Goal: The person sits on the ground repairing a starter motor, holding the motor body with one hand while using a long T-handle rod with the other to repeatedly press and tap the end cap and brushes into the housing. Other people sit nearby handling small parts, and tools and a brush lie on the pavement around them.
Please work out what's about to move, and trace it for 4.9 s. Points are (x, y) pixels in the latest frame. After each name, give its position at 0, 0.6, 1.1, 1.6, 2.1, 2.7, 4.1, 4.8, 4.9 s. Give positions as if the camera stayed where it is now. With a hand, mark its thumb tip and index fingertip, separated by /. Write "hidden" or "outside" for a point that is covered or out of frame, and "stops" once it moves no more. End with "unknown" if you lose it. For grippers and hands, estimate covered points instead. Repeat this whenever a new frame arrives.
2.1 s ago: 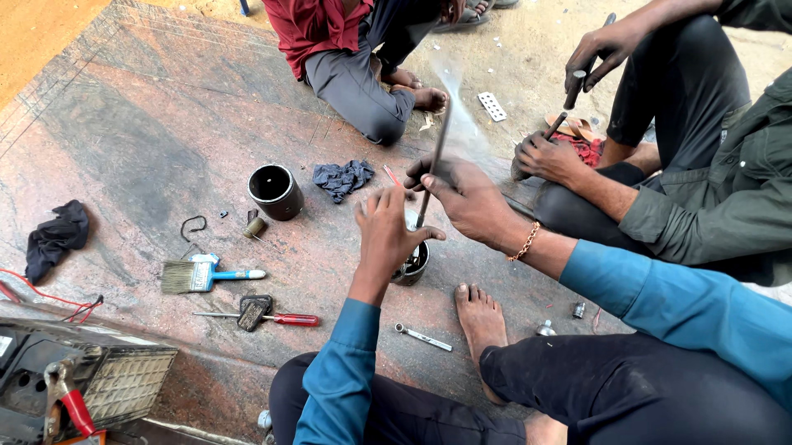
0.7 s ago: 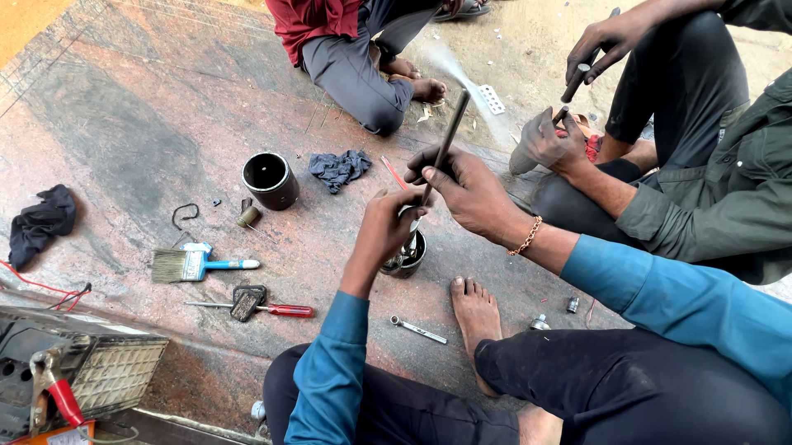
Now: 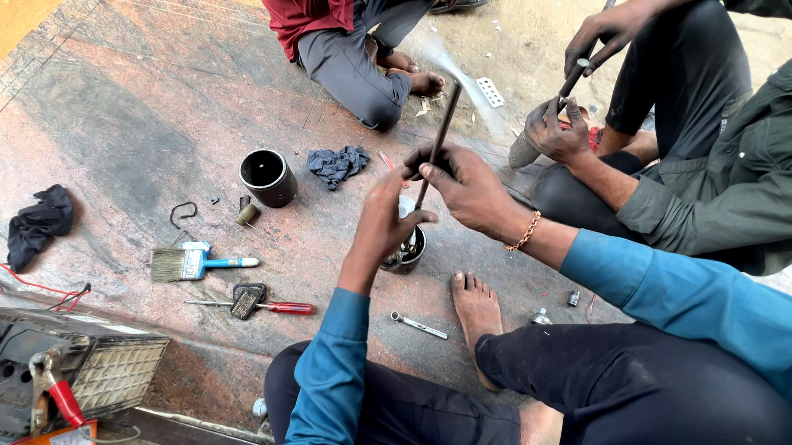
left hand: (437, 219)/(416, 173) (432, 216)/(406, 196) (442, 217)/(403, 180) (443, 224)/(407, 188) (435, 220)/(419, 182) (439, 215)/(407, 197) (443, 219)/(419, 184) (436, 202)/(433, 184) (434, 209)/(419, 178)

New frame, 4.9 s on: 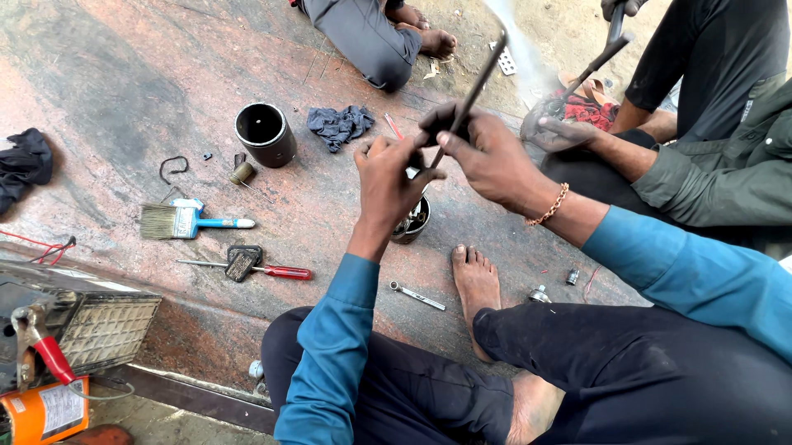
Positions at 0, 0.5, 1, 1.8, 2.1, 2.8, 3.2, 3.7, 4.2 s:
left hand: (441, 179)/(428, 144) (453, 166)/(440, 153) (454, 165)/(443, 146) (445, 164)/(448, 148) (454, 172)/(428, 135) (456, 165)/(444, 147) (447, 167)/(445, 153) (455, 181)/(426, 161) (443, 180)/(410, 159)
right hand: (441, 139)/(427, 129) (448, 121)/(438, 103) (450, 125)/(438, 105) (449, 128)/(440, 105) (447, 132)/(438, 104) (447, 133)/(442, 105) stops

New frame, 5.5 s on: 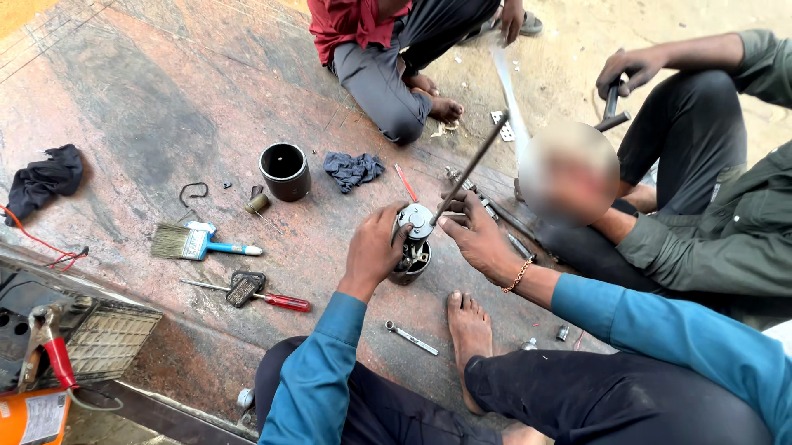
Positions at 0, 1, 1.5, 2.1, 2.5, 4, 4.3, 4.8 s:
long metal T-handle socket wrench: (474, 162) (489, 153) (486, 124) (486, 137) (485, 151) (467, 153) (470, 150) (480, 161)
left hand: (410, 225)/(403, 203) (435, 247)/(412, 198) (416, 223)/(416, 197) (417, 208)/(409, 184) (433, 222)/(444, 188) (459, 219)/(437, 207) (444, 218)/(451, 197) (453, 221)/(455, 206)
right hand: (442, 222)/(445, 201) (444, 217)/(438, 208) (448, 202)/(439, 191) (443, 206)/(438, 195) (450, 180)/(444, 164) (453, 187)/(447, 170) stops

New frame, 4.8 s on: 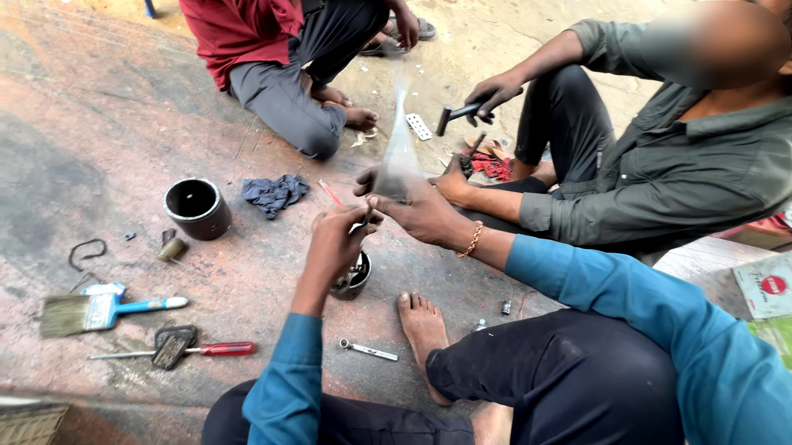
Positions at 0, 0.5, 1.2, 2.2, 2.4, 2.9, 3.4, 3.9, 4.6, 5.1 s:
long metal T-handle socket wrench: (391, 167) (388, 166) (386, 163) (392, 178) (374, 177) (400, 179) (357, 178) (348, 168) (375, 177) (369, 154)
left hand: (379, 229)/(379, 214) (375, 225)/(368, 218) (376, 245)/(351, 217) (368, 250)/(349, 224) (362, 241)/(367, 223) (368, 249)/(367, 232) (364, 249)/(355, 226) (359, 245)/(346, 235) (370, 255)/(341, 215) (334, 247)/(322, 224)
right hand: (373, 202)/(363, 183) (371, 205)/(364, 184) (365, 224)/(363, 197) (369, 212)/(367, 187) (369, 209)/(364, 187) (364, 215)/(361, 196) (357, 210)/(352, 184) (350, 202)/(339, 191) (354, 208)/(343, 204) (363, 187)/(351, 186)

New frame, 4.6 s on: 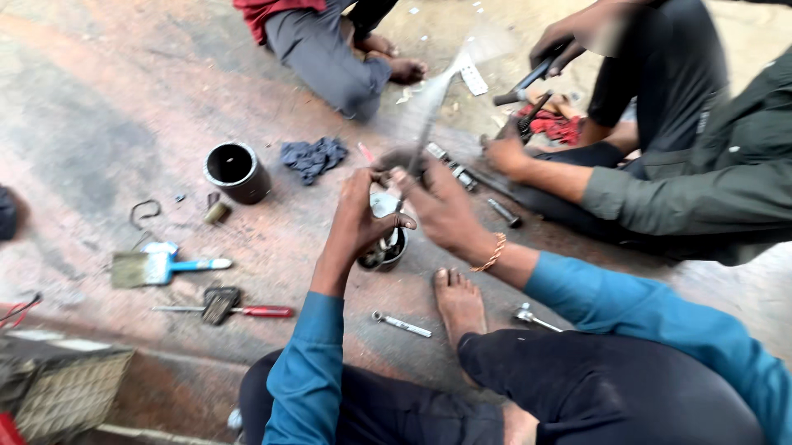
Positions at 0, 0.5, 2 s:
long metal T-handle socket wrench: (421, 138) (415, 112) (412, 92)
left hand: (413, 222)/(385, 178) (376, 212)/(364, 187) (377, 209)/(373, 181)
right hand: (396, 173)/(385, 168) (407, 150)/(394, 148) (395, 142)/(387, 134)

